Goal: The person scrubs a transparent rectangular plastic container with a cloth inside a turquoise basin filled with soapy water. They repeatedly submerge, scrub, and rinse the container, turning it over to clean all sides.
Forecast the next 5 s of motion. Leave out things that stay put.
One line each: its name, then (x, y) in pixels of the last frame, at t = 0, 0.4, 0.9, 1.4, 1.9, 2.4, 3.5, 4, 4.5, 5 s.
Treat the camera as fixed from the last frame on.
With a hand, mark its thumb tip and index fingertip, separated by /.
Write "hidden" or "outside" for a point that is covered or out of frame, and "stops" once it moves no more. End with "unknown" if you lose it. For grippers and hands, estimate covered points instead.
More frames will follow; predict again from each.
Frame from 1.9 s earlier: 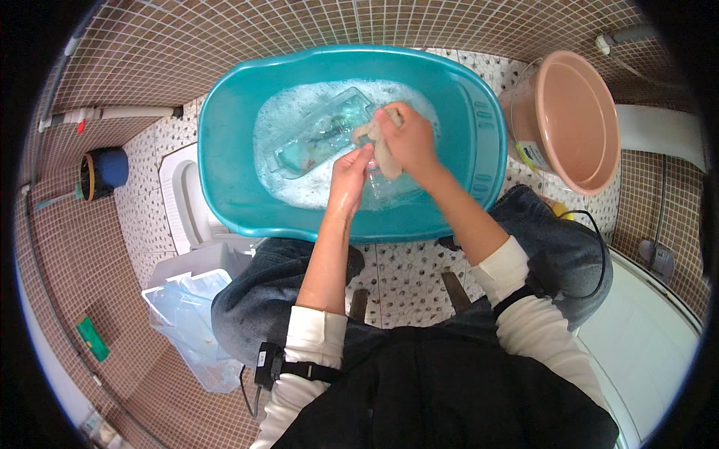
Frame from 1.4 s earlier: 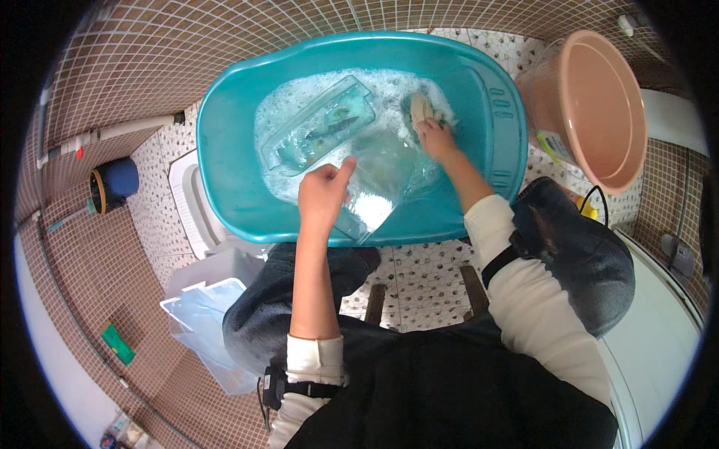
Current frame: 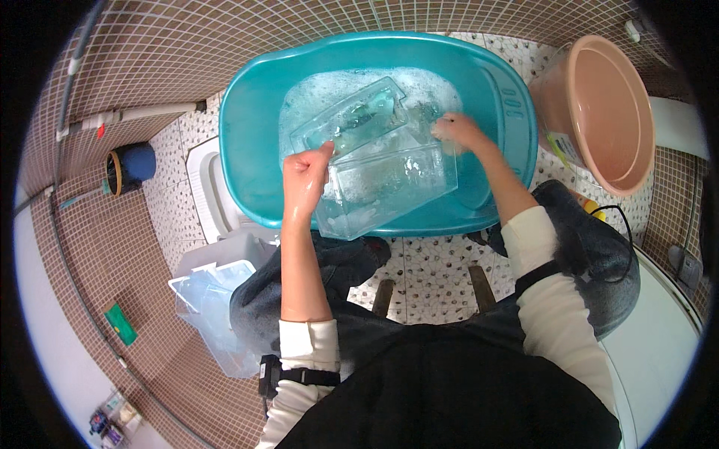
clear rectangular plastic container: (388, 185) (389, 180) (398, 176) (338, 145) (332, 147) (318, 123) (315, 112) (294, 95) (444, 88) (670, 154)
beige cloth: (440, 130) (397, 147) (383, 132) (405, 74) (358, 98) (349, 82) (408, 90) (478, 126) (440, 151) (440, 151)
left hand: (328, 144)/(323, 178) (379, 116)/(362, 150) (336, 59)/(329, 65) (324, 167)/(228, 89) (308, 179)/(234, 80) (308, 173)/(225, 92) (215, 181)/(227, 146) (190, 190)/(204, 159) (266, 163)/(298, 114) (316, 155)/(308, 130)
right hand: (435, 121)/(438, 125) (377, 119)/(368, 138) (384, 151)/(344, 125) (398, 130)/(348, 67) (339, 178)/(276, 107) (303, 171)/(278, 111) (388, 106)/(405, 89) (457, 115)/(465, 116) (626, 80)/(593, 51) unknown

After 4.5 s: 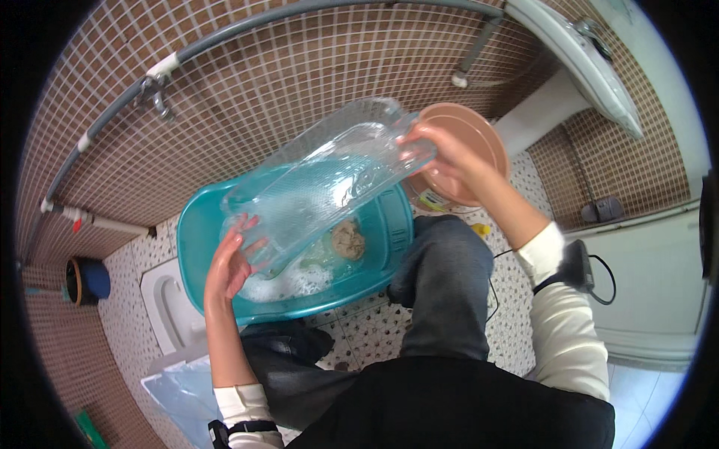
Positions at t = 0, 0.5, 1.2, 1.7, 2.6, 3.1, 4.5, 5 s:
clear rectangular plastic container: (321, 184) (494, 146) (463, 175) (452, 170) stops
clear rectangular plastic container: (294, 253) (294, 253) (294, 253) (284, 244) (282, 239) (280, 236) (284, 250) (282, 253)
beige cloth: (348, 240) (348, 240) (348, 240) (348, 240) (348, 240) (348, 240) (278, 244) (274, 257)
left hand: (236, 237)/(247, 216) (259, 247)/(250, 235) (267, 268)/(256, 256) (259, 276)/(248, 280) (247, 257)/(237, 246) (261, 252)/(229, 243) (276, 250)/(275, 240) (260, 252)/(271, 238)
right hand: (410, 130)/(396, 126) (531, 137)/(542, 130) (477, 153)/(484, 142) (341, 237)/(337, 218) (327, 230)/(333, 230) (313, 209)/(303, 220) (277, 248)/(268, 233) (282, 265)/(276, 258)

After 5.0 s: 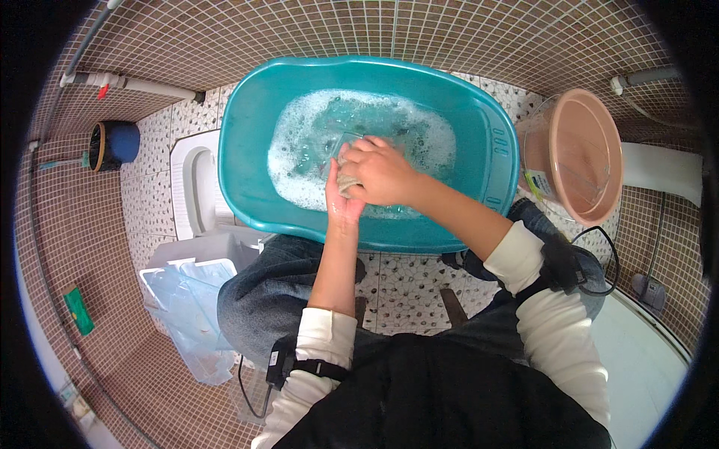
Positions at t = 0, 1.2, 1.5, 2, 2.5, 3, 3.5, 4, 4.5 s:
clear rectangular plastic container: (354, 166) (336, 164) (331, 160) (323, 164) (330, 169) (317, 169) (326, 168) (335, 172) (326, 179)
beige cloth: (352, 180) (403, 151) (374, 159) (334, 154) (371, 179) (335, 151) (373, 168) (385, 174) (320, 175)
left hand: (329, 159)/(349, 146) (286, 164)/(288, 174) (276, 160)/(286, 172) (271, 158)/(282, 168) (265, 156)/(273, 167) (265, 157)/(273, 168) (270, 150)/(279, 162) (293, 147)/(301, 160) (282, 143)/(293, 159)
right hand: (354, 188)/(348, 175) (402, 173)/(409, 159) (369, 166)/(369, 158) (330, 139)/(331, 136) (381, 172)/(381, 152) (332, 157)/(333, 145) (359, 160)/(356, 153) (385, 166)/(379, 164) (330, 195)/(328, 186)

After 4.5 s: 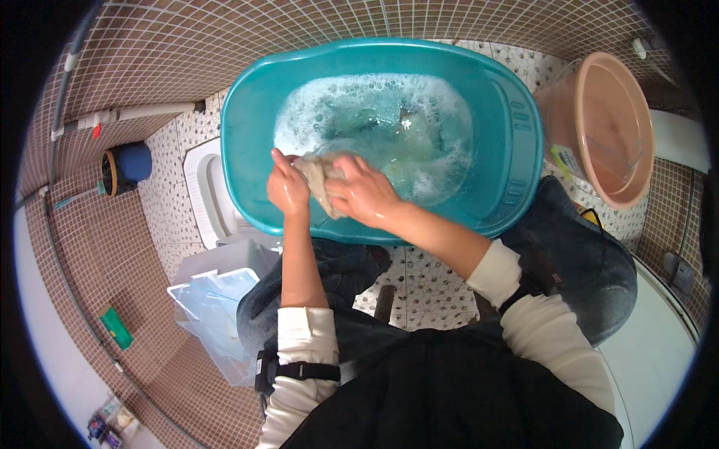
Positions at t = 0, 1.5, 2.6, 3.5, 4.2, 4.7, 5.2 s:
clear rectangular plastic container: (331, 180) (340, 184) (350, 169) (344, 174) (344, 176) (331, 169) (326, 172)
beige cloth: (322, 180) (329, 157) (423, 138) (387, 166) (371, 131) (378, 155) (352, 124)
left hand: (278, 150)/(295, 162) (292, 144)/(309, 160) (289, 164)/(310, 179) (294, 172)/(307, 191) (291, 170)/(298, 192) (274, 169)/(290, 189) (270, 184)/(283, 198)
right hand: (336, 199)/(333, 189) (340, 182)/(336, 173) (429, 156)/(428, 144) (354, 137)/(359, 137) (375, 134)/(374, 131) (377, 143)/(377, 140) (338, 135)/(339, 126)

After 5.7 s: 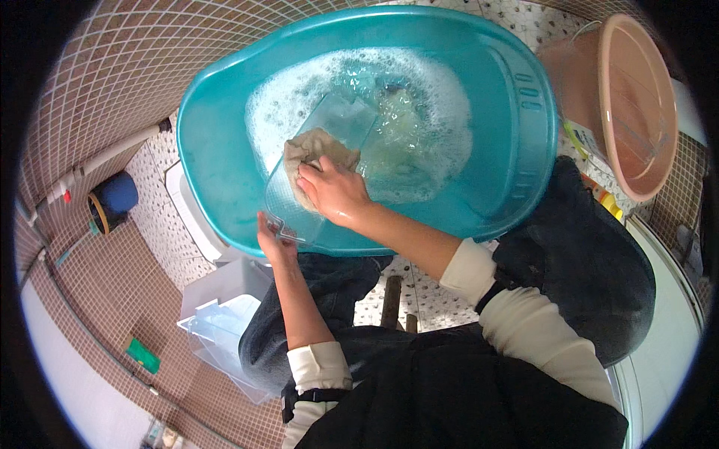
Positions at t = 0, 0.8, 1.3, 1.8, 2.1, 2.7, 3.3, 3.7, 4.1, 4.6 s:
clear rectangular plastic container: (320, 166) (355, 160) (359, 133) (356, 136) (350, 130) (346, 124) (353, 139) (361, 136) (344, 121) (357, 136)
beige cloth: (316, 161) (412, 116) (363, 169) (333, 113) (390, 202) (413, 113) (305, 101) (313, 100) (423, 93) (375, 122)
left hand: (258, 213)/(270, 212) (333, 205)/(333, 179) (361, 197)/(359, 170) (369, 191)/(367, 185) (351, 180)/(354, 165) (326, 139)/(314, 103) (319, 125)/(341, 120) (319, 109)/(320, 101) (292, 116)/(317, 110) (320, 138)/(346, 121)
right hand: (303, 182)/(300, 167) (419, 112)/(421, 93) (366, 179)/(361, 167) (346, 131)/(332, 125) (393, 207)/(384, 199) (409, 119)/(410, 110) (319, 99)/(309, 91) (333, 115)/(318, 107) (429, 113)/(421, 95) (395, 156)/(378, 133)

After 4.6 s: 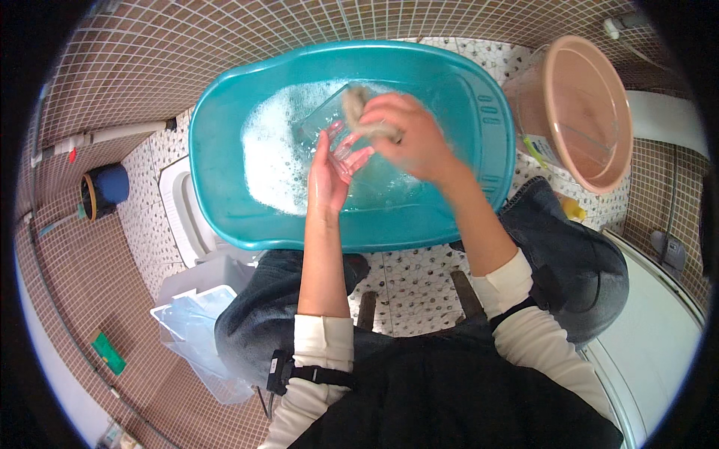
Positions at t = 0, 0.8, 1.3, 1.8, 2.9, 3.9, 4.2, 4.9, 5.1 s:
clear rectangular plastic container: (348, 135) (368, 152) (339, 172) (340, 177) (319, 187) (320, 179) (350, 174) (339, 160) (342, 161)
beige cloth: (365, 117) (417, 147) (406, 134) (341, 165) (383, 148) (351, 138) (402, 123) (403, 167) (388, 182)
left hand: (320, 131)/(341, 124) (345, 151)/(365, 142) (299, 154)/(326, 184) (283, 148)/(313, 162) (251, 196)/(267, 213) (262, 193)/(275, 200) (304, 196)/(320, 198) (287, 200)/(274, 160) (292, 203)/(284, 159)
right hand: (377, 144)/(367, 125) (411, 137)/(413, 141) (405, 153)/(403, 141) (366, 179)/(353, 170) (385, 152)/(389, 136) (347, 121)/(346, 115) (400, 115)/(406, 107) (405, 165)/(405, 154) (387, 179)/(385, 175)

